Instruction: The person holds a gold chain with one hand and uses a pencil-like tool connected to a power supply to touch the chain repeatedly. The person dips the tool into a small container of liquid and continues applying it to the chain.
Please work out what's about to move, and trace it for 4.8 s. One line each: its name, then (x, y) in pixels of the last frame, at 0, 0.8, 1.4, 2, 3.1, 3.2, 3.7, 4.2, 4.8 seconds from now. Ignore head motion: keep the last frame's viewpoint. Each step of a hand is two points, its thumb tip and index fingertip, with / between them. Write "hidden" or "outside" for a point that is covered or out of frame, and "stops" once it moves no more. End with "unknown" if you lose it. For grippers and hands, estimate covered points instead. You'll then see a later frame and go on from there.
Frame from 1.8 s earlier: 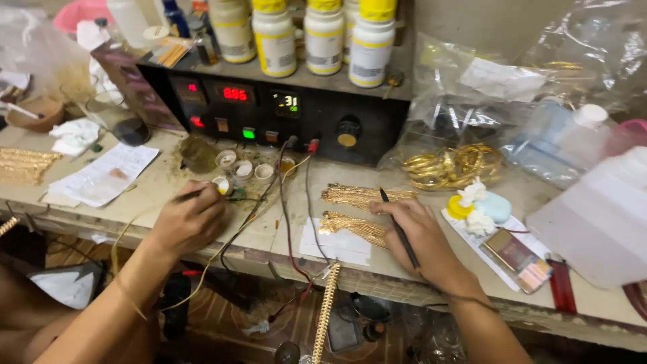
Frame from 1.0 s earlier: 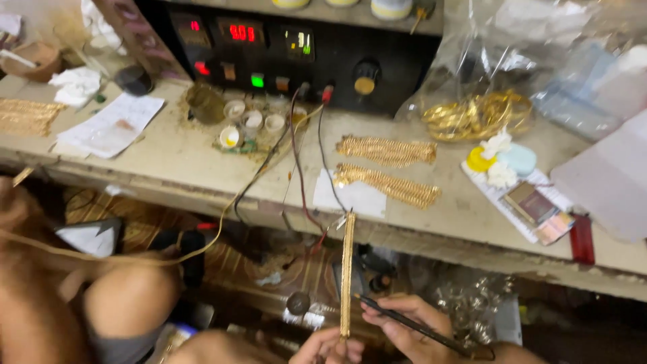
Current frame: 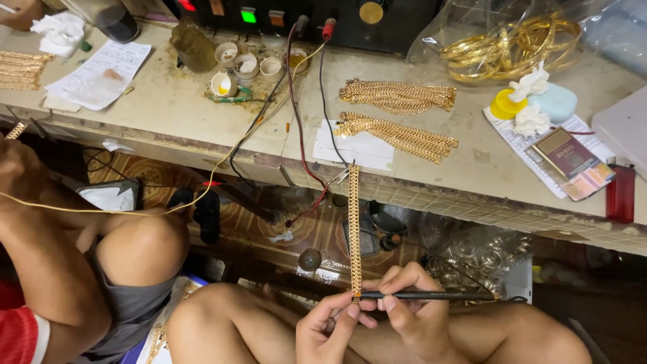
left hand: (359, 307)/(363, 296) (358, 308)/(362, 296) (357, 306)/(361, 293) (358, 306)/(364, 295) (361, 305)/(362, 280) stops
right hand: (385, 297)/(388, 294) (386, 294)/(387, 292) (389, 298)/(389, 294) (389, 296)/(390, 294) (387, 285)/(387, 285) stops

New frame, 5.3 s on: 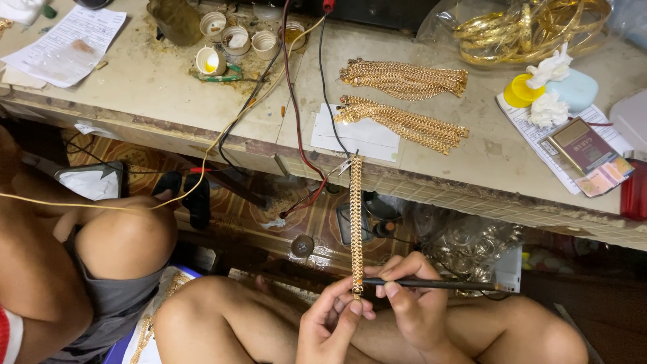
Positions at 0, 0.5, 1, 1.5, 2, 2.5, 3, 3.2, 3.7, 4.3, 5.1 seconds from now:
black wired plating pen: (430, 284) (428, 274) (428, 273) (428, 274) (428, 274) (428, 275) (429, 275) (429, 273) (430, 269) stops
left hand: (360, 303)/(360, 277) (355, 300)/(352, 265) (354, 304)/(353, 265) (353, 301)/(353, 264) (356, 302)/(354, 265) (358, 301)/(356, 264) (356, 303)/(356, 265) (356, 302)/(355, 264) (351, 301)/(353, 254) stops
right hand: (388, 282)/(387, 283) (384, 272)/(386, 273) (385, 271)/(385, 273) (385, 273)/(385, 275) (387, 272)/(387, 273) (385, 272)/(385, 274) (387, 272)/(386, 273) (386, 270)/(387, 271) (381, 267)/(382, 265) (377, 266)/(379, 265) (382, 262)/(383, 264)

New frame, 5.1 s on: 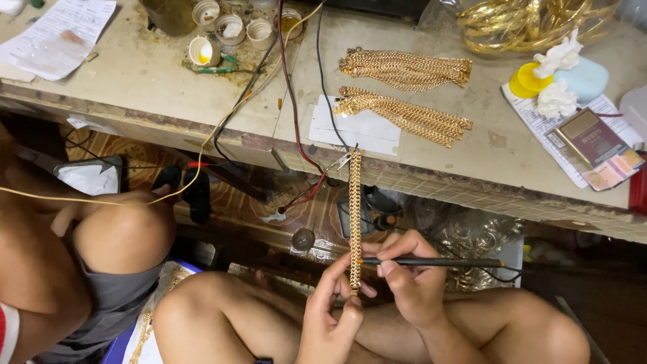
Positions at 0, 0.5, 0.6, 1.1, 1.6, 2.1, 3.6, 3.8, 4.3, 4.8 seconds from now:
black wired plating pen: (433, 262) (433, 263) (433, 262) (431, 264) (431, 258) (431, 257) (432, 247) stops
right hand: (383, 259)/(383, 261) (382, 261)/(384, 262) (383, 260)/(384, 262) (381, 262)/(382, 263) (384, 256)/(384, 255) (385, 253)/(384, 256) (386, 245)/(386, 247) stops

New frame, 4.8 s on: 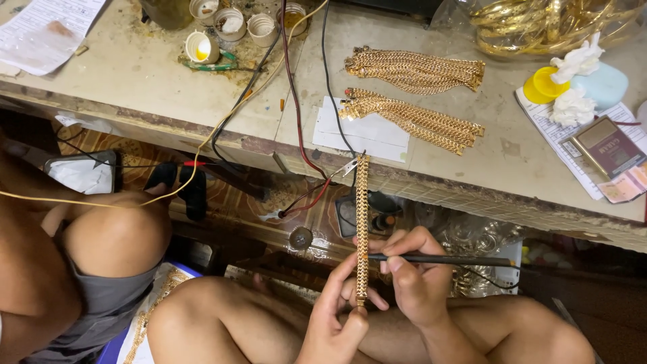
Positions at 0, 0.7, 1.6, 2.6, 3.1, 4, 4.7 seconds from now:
right hand: (391, 254)/(390, 258) (396, 252)/(395, 253) (391, 248)/(392, 251) (397, 249)/(396, 249) (392, 244)/(394, 246) (393, 244)/(393, 245) (394, 239)/(393, 239)

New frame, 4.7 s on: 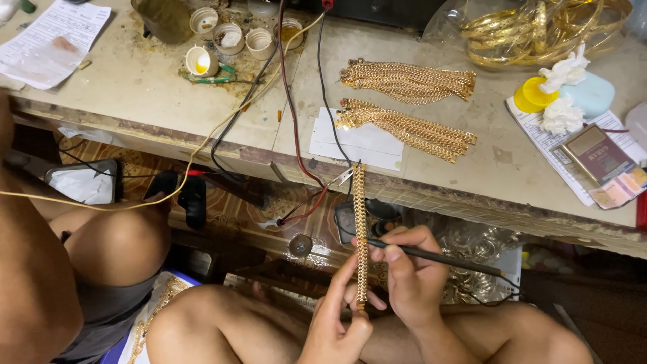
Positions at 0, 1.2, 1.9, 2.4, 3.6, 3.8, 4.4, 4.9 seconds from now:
black wired plating pen: (435, 257) (436, 255) (432, 252) (433, 252) (434, 252) (442, 237) (434, 233) (436, 234)
right hand: (391, 246)/(390, 247) (391, 246)/(393, 245) (389, 239)/(388, 234) (392, 242)/(390, 239) (391, 241)/(390, 239) (392, 226)/(392, 220) (386, 225)/(384, 227) (389, 224)/(387, 227)

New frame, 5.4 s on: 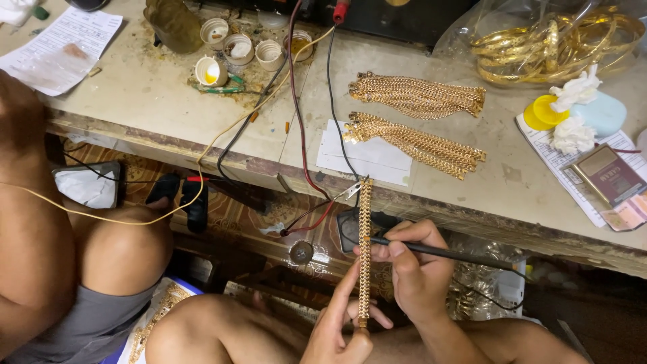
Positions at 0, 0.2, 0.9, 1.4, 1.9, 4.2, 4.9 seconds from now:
black wired plating pen: (442, 253) (441, 253) (441, 250) (441, 250) (442, 250) (223, 34) (426, 220)
right hand: (395, 242)/(393, 243) (392, 243)/(390, 244) (397, 239)/(393, 238) (393, 238)/(392, 236) (396, 240)/(396, 235) (202, 66)/(207, 60) (370, 216)/(365, 209)

